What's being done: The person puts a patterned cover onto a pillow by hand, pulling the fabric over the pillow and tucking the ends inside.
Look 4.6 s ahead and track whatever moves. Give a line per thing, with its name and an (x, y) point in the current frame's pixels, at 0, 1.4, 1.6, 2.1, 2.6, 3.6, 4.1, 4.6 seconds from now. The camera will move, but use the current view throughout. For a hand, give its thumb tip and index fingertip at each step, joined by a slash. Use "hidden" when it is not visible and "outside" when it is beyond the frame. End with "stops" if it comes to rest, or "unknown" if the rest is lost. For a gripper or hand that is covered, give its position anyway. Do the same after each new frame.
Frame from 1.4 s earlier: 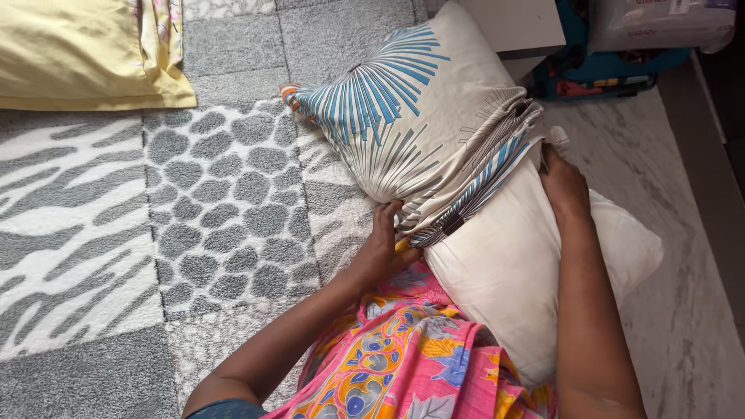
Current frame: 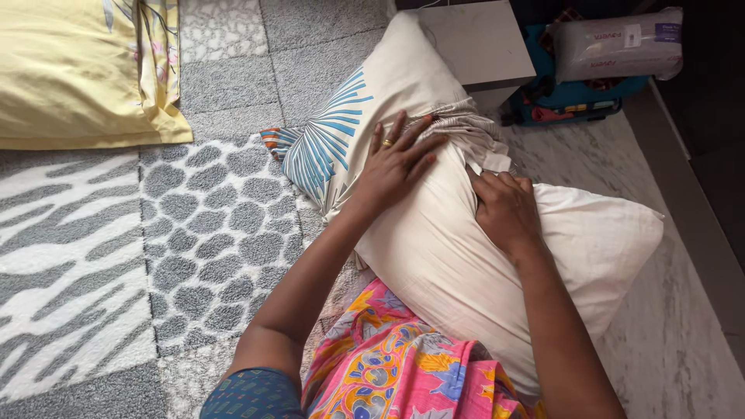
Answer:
white pillow: (477, 239) (476, 234) (468, 230) (472, 217) (458, 208) (459, 208) (461, 210) (460, 250)
cream pillow cover with blue starburst pattern: (378, 116) (367, 122) (356, 118) (356, 113) (350, 106) (354, 108) (355, 113) (382, 140)
left hand: (436, 160)/(445, 137) (467, 99)/(455, 107) (456, 97)/(445, 95) (387, 203)/(380, 174) (361, 173)/(364, 161) (337, 217)/(366, 215) (330, 202)/(365, 198) (318, 200)/(322, 186)
right hand: (487, 196)/(472, 179) (489, 195)/(470, 172) (490, 196)/(471, 170) (420, 200)/(425, 165) (424, 196)/(427, 167) (369, 262)/(367, 218) (387, 252)/(383, 222) (423, 315)/(419, 301)

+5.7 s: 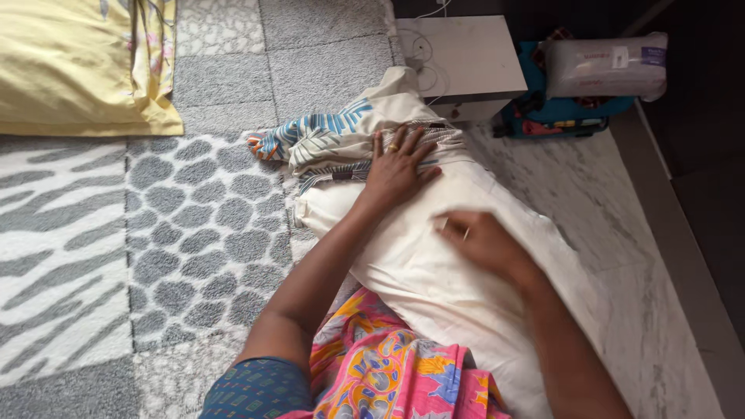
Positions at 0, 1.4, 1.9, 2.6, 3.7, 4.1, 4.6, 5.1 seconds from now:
white pillow: (466, 268) (465, 246) (473, 258) (471, 268) (463, 274) stops
cream pillow cover with blue starburst pattern: (361, 134) (365, 123) (351, 123) (301, 82) (393, 139) (407, 135) (404, 125) (385, 136)
left hand: (440, 171)/(433, 143) (429, 110)/(445, 106) (390, 93)/(391, 89) (277, 35)/(274, 16) (420, 195)/(421, 179) (376, 158)/(382, 134) (425, 173)/(437, 158) (447, 190)/(453, 177)
right hand: (436, 229)/(433, 220) (479, 167)/(485, 180) (478, 177)/(485, 197) (500, 177)/(502, 193) (492, 182)/(495, 172) (540, 181)/(550, 167) (523, 194)/(517, 168) (491, 193)/(487, 176)

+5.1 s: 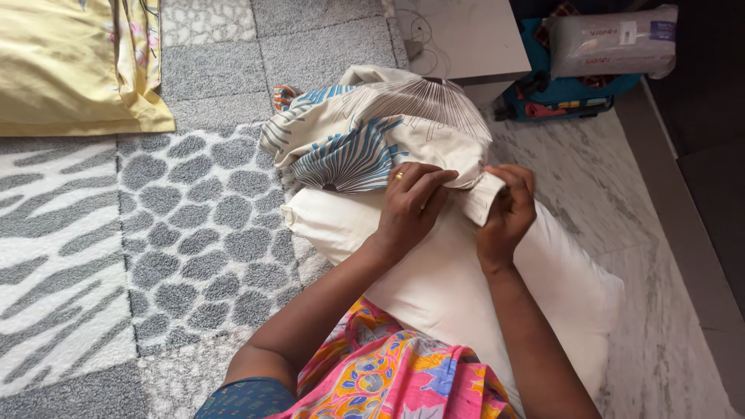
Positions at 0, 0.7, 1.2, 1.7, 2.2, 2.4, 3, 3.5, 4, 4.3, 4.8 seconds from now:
cream pillow cover with blue starburst pattern: (378, 134) (387, 137) (392, 135) (398, 129) (401, 127) (397, 128) (395, 126) (408, 135) (411, 137) (411, 143) (410, 136)
left hand: (445, 189)/(451, 175) (435, 188)/(438, 177) (424, 191)/(433, 184) (423, 159)/(437, 147) (423, 163)/(434, 152) (429, 166)/(441, 153) (371, 161)/(375, 139) (345, 155)/(338, 118) (353, 161)/(317, 112) (375, 221)/(354, 160) (323, 153)/(305, 108)
right hand: (490, 190)/(485, 172) (499, 187)/(503, 173) (496, 187)/(501, 173) (527, 190)/(532, 168) (555, 183)/(566, 158) (547, 180)/(564, 153) (511, 158)/(509, 163) (571, 166)/(559, 168) (583, 174)/(569, 176) (574, 173)/(563, 172) (547, 172)/(564, 159)

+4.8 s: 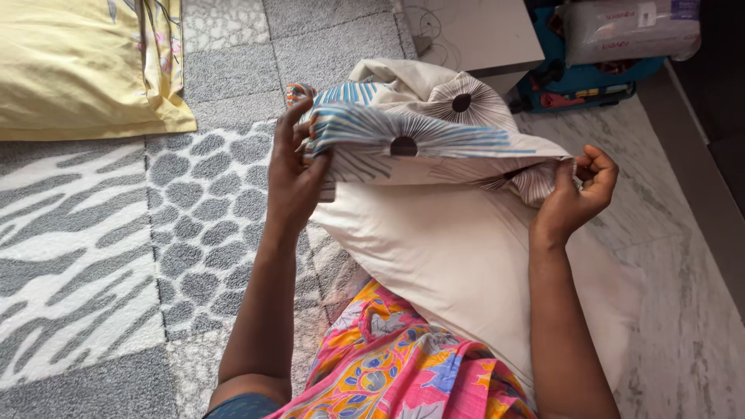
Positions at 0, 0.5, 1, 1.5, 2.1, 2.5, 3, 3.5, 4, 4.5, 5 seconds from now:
white pillow: (477, 268) (477, 268) (477, 268) (477, 268) (477, 268) (477, 268) (477, 268) (477, 268) (495, 261) (497, 290) (485, 298)
cream pillow cover with blue starburst pattern: (419, 128) (399, 131) (351, 6) (296, 34) outside outside (240, 9) (276, 45) (309, 78) (274, 113) (274, 113)
left hand: (331, 148)/(312, 104) (276, 121)/(288, 111) outside (241, 137)/(236, 114) outside (135, 72)/(114, 39) (209, 137)/(202, 121) (293, 209)/(288, 201) (425, 222)/(427, 197) (433, 222)/(418, 225) (495, 259)/(473, 260)
right hand: (564, 161)/(581, 147) (519, 188)/(501, 159) outside (464, 57)/(456, 37) outside outside (447, 26)/(441, 17) (466, 98)/(475, 85) (485, 117)/(504, 111) (492, 135)/(501, 140) (526, 157)/(527, 162)

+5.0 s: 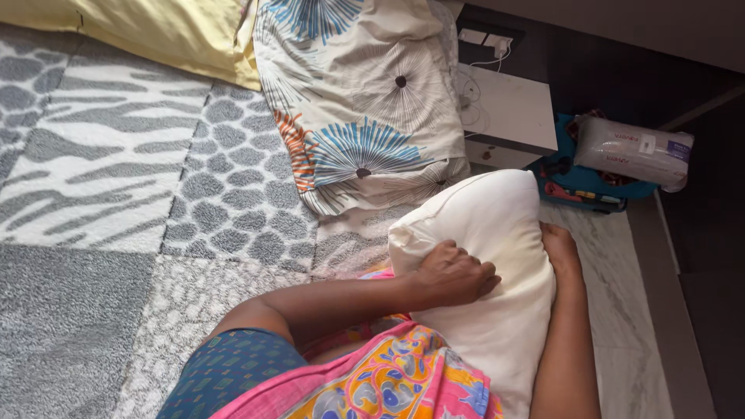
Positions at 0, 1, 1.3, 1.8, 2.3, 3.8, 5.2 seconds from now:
white pillow: (489, 297) (475, 315) (473, 318) (480, 305) (492, 289) (507, 287) (522, 307)
cream pillow cover with blue starburst pattern: (361, 99) (372, 104) (385, 106) (397, 103) (398, 102) (402, 109) (431, 113)
left hand: (497, 282)/(476, 280) (356, 200)/(355, 186) (367, 174)/(363, 172) (368, 189)/(366, 183) (339, 206)/(342, 198) (359, 232)/(360, 219) (430, 200)/(424, 189)
right hand: (536, 221)/(534, 228) (469, 218)/(469, 215) (432, 224)/(430, 217) (452, 199)/(453, 198) (509, 175)/(509, 179) (373, 236)/(381, 199) (460, 206)/(478, 187)

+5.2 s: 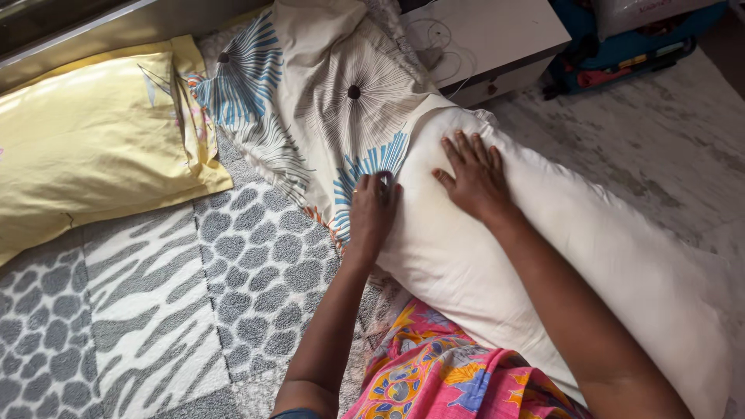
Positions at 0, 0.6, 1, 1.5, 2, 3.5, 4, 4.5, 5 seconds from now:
white pillow: (541, 256) (547, 257) (548, 267) (544, 267) (536, 260) (519, 258) (522, 246) stops
cream pillow cover with blue starburst pattern: (326, 116) (326, 109) (328, 112) (325, 120) (325, 117) (339, 118) (344, 113) (343, 118) (347, 122)
left hand: (396, 186)/(387, 177) (428, 162)/(417, 146) (432, 151)/(426, 149) (453, 124)/(445, 110) (453, 126)/(451, 122) (497, 139)/(492, 139) (465, 158)/(467, 150) (417, 190)/(410, 185) (415, 219)/(406, 206)
right hand: (434, 171)/(446, 137) (435, 175)/(435, 149) (439, 177)/(440, 151) (434, 176)/(439, 149) (497, 134)/(512, 125) (484, 171)/(487, 179) (481, 156)/(479, 151) (479, 155)/(476, 146) (484, 151)/(480, 144)

